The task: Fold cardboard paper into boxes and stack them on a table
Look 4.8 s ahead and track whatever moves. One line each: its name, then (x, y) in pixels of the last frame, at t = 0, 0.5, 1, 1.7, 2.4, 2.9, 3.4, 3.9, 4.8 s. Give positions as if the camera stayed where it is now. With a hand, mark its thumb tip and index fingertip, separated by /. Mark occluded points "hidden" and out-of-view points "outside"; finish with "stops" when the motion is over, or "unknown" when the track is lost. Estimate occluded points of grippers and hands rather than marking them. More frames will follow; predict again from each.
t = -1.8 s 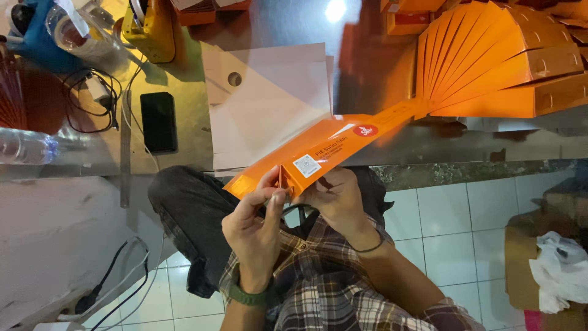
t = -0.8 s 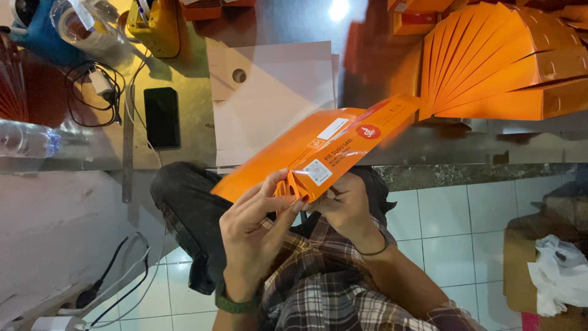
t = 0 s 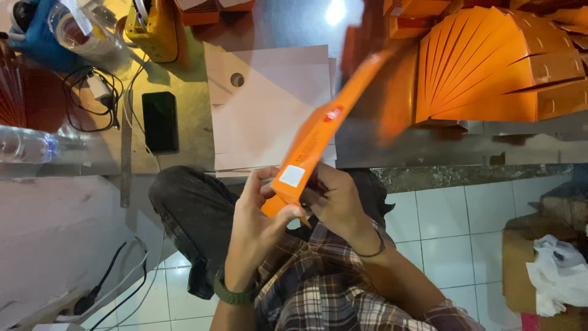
orange and white cardboard box: (317, 138) (287, 122) (314, 132) (328, 124) (341, 129) (335, 135) (336, 126) (324, 112) (312, 111)
left hand: (304, 206)/(279, 172) (270, 207)/(257, 161) (244, 185)/(253, 204) (280, 185)/(287, 183) (286, 196)/(292, 187) (290, 196)/(282, 188) (299, 193)/(284, 177) (274, 174)/(277, 165) (269, 167)/(272, 169)
right hand: (294, 187)/(288, 177) (287, 187)/(281, 162) (292, 177)/(289, 169) (296, 180)/(292, 177) (297, 186)/(304, 182) (291, 190)/(294, 185) (292, 178)/(306, 193) (277, 189)/(277, 162) (274, 189)/(277, 179)

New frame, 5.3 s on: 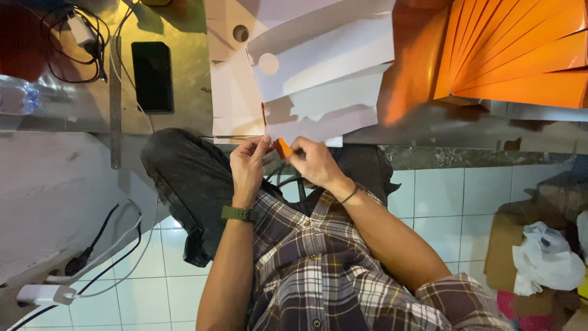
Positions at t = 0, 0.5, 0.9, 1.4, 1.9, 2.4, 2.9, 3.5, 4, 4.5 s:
orange and white cardboard box: (322, 78) (323, 77) (340, 78) (346, 102) (304, 87) (309, 96) (280, 114) (249, 131) (232, 139) (264, 118)
left hand: (271, 136)/(273, 141) (283, 143)/(286, 146) (287, 145)/(291, 147) (294, 153)/(289, 151) (235, 133)/(238, 123) (237, 131)/(226, 124) (275, 136)/(275, 123) (308, 153)/(304, 149) (311, 162)/(301, 145) (245, 132)/(243, 117)
right hand: (285, 155)/(288, 154) (294, 143)/(292, 140) (291, 147)/(295, 144) (287, 153)/(290, 147) (367, 100)/(399, 93) (374, 102)/(370, 104) (319, 146)/(315, 140) (322, 153)/(318, 145) (309, 165)/(307, 159) (312, 163)/(323, 124)

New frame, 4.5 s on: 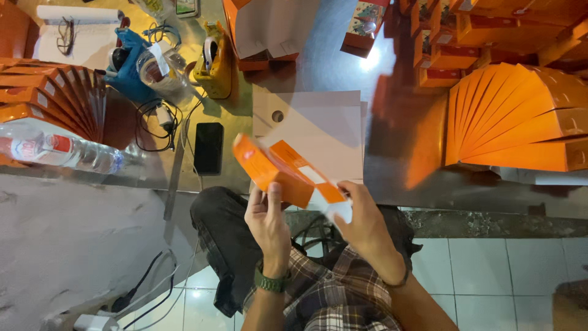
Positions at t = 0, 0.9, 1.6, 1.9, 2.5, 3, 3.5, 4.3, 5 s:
orange and white cardboard box: (292, 177) (279, 187) (300, 183) (298, 184) (297, 183) (294, 187) (296, 186) (301, 193) (293, 198)
left hand: (277, 186)/(276, 175) (325, 203)/(313, 178) (320, 200)/(315, 183) (328, 202)/(315, 182) (320, 204)/(315, 192) (317, 206)/(308, 184) (319, 210)/(306, 186) (312, 200)/(303, 200) (322, 202)/(325, 202)
right hand: (331, 215)/(340, 182) (348, 189)/(342, 189) (333, 199)/(332, 199) (331, 198)/(329, 199) (334, 198)/(333, 206) (331, 200)/(329, 205) (331, 206)/(330, 210) (329, 200)/(342, 200) (328, 201)/(331, 201)

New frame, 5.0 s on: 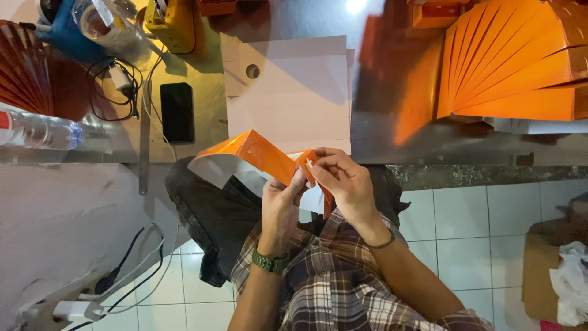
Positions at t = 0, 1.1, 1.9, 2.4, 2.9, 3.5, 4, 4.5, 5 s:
orange and white cardboard box: (271, 168) (257, 135) (257, 133) (247, 145) (244, 148) (252, 152) (292, 113) (392, 93) (392, 93)
left hand: (304, 170)/(308, 169) (295, 152)/(312, 147) (303, 163)/(309, 172) (310, 171)/(305, 164) (311, 178)/(305, 168) (320, 186)/(318, 188) (278, 160)/(283, 157) (279, 161)/(287, 162) (280, 163)/(287, 164)
right hand: (310, 169)/(313, 168) (308, 162)/(318, 141) (315, 160)/(315, 163) (309, 166)/(306, 168) (307, 173)/(307, 169) (309, 181)/(320, 171) (341, 147)/(344, 153) (359, 149)/(360, 148) (296, 166)/(294, 150)

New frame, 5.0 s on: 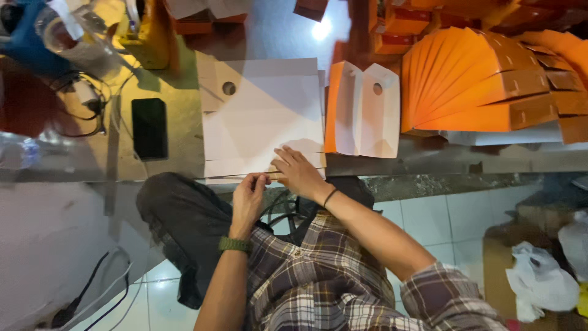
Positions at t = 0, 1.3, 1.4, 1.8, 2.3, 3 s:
flat cardboard box blank: (263, 117) (249, 160) (248, 162) (237, 194) (294, 188) (258, 194)
left hand: (262, 176)/(268, 177) (225, 184)/(239, 174) (225, 186)/(236, 175) (222, 211)/(220, 189) (221, 209)/(229, 207) (151, 208)/(156, 215)
right hand: (276, 179)/(275, 163) (258, 190)/(260, 124) (259, 200)/(255, 124) (274, 197)/(267, 174) (262, 207)/(260, 187) (320, 182)/(322, 175)

